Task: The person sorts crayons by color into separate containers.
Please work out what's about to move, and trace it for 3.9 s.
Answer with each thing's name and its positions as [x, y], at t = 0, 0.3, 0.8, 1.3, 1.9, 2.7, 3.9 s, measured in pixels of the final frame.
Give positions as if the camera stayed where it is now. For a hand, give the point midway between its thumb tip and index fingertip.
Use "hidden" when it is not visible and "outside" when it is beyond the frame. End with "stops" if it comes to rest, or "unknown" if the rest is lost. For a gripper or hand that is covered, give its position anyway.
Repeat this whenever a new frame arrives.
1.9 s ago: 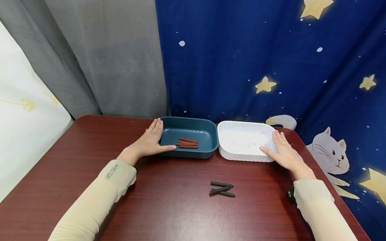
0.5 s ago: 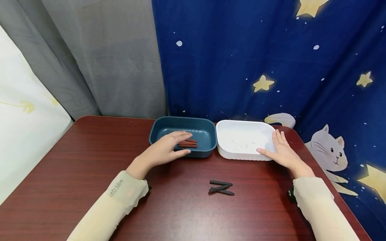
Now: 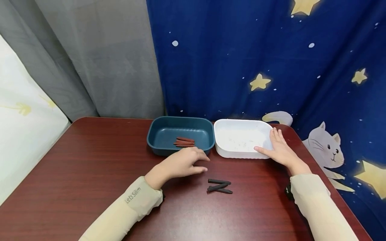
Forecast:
black crayon: [218, 187] [218, 187] [219, 187] [219, 188] [223, 172] [228, 146] [236, 144]
left hand: [205, 166] [210, 178] [212, 189] [209, 190] [212, 174] [219, 149] [227, 145]

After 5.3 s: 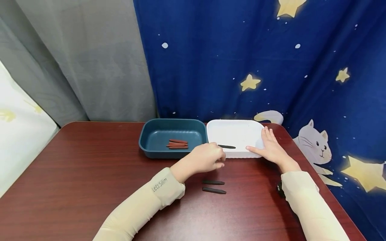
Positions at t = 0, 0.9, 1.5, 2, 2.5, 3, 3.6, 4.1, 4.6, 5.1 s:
black crayon: [213, 183] [213, 183] [217, 184] [218, 183] [222, 174] [224, 160] [232, 145] [230, 142] [229, 142] [229, 137]
left hand: [220, 165] [214, 183] [212, 186] [211, 184] [215, 175] [218, 161] [226, 146] [224, 144] stops

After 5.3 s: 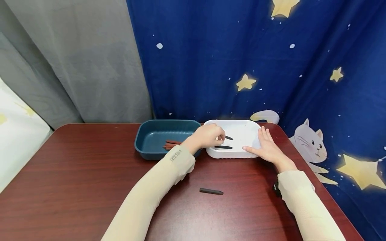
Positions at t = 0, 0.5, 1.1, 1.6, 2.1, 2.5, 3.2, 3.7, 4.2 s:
black crayon: [211, 191] [211, 191] [211, 191] [211, 191] [211, 191] [214, 192] [213, 191] [212, 189] [213, 181]
left hand: [220, 141] [219, 150] [211, 175] [210, 189] [208, 192] [206, 193] [205, 193] [204, 191] [204, 183]

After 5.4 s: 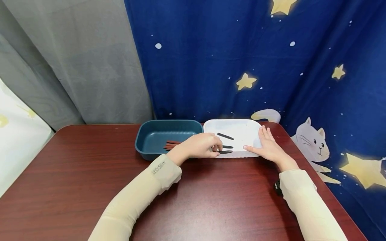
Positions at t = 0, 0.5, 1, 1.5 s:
black crayon: [223, 152] [229, 145] [226, 137] hidden
left hand: [216, 154] [222, 146] [219, 139] unknown

